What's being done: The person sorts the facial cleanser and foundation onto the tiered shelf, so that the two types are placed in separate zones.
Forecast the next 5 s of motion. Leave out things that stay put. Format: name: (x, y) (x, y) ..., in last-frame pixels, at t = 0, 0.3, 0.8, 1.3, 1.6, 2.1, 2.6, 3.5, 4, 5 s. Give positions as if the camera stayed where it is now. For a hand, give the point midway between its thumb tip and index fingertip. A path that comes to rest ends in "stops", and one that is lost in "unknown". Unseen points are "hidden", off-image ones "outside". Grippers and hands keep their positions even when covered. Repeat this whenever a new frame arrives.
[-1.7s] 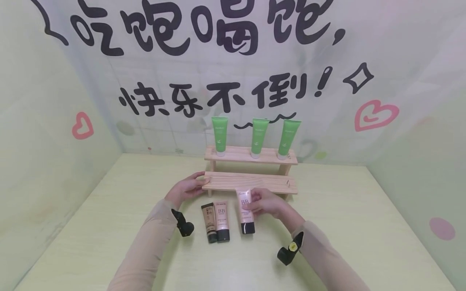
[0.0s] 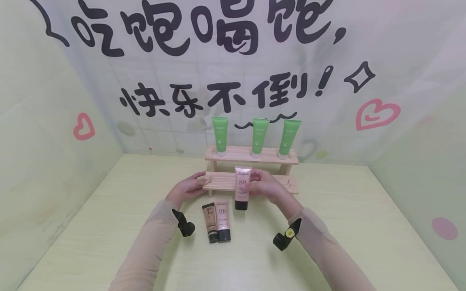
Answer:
pink BB cream tube: (242, 188) (241, 187) (239, 186) (236, 180) (233, 175) (226, 168) (224, 168) stops
right hand: (243, 184) (241, 182) (240, 181) (237, 176) (234, 171) (227, 164) (225, 163) (223, 166) (228, 168) (230, 197)

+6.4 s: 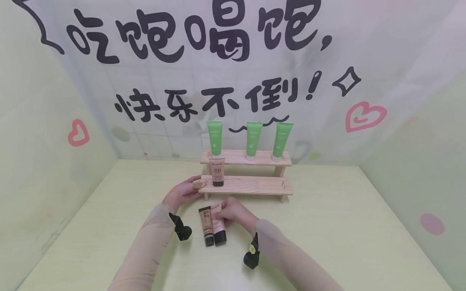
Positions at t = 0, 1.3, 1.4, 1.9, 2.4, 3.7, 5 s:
pink BB cream tube: (218, 224) (232, 218) (233, 217) (240, 209) (246, 199) (253, 172) (252, 172)
right hand: (215, 218) (229, 210) (231, 209) (238, 201) (246, 190) (256, 167) (255, 168)

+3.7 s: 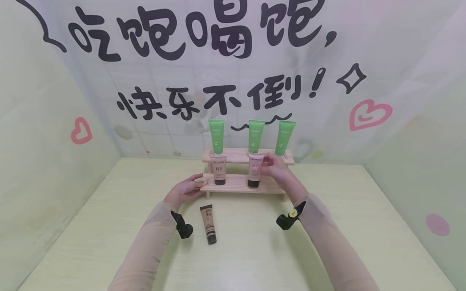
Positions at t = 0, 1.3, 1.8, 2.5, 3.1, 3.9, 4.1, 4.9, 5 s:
tan and black foundation tube: (208, 224) (208, 224) (208, 224) (208, 224) (208, 224) (207, 223) (208, 223) (222, 219) (225, 218)
right hand: (258, 165) (257, 167) (262, 169) (242, 194) (218, 208) (205, 220) (205, 220) (220, 211) (223, 210)

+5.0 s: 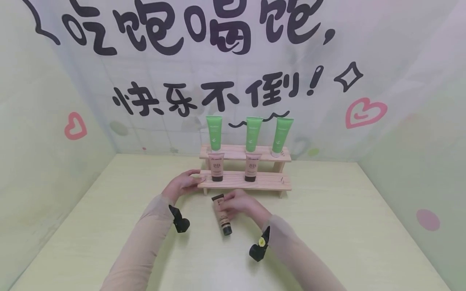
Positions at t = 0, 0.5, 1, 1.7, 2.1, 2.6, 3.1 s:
tan and black foundation tube: (222, 215) (243, 209) (262, 199) (277, 177) (280, 167) (280, 164) (276, 166)
right hand: (220, 207) (241, 202) (261, 190) (280, 169) (285, 160) (283, 158) (280, 161)

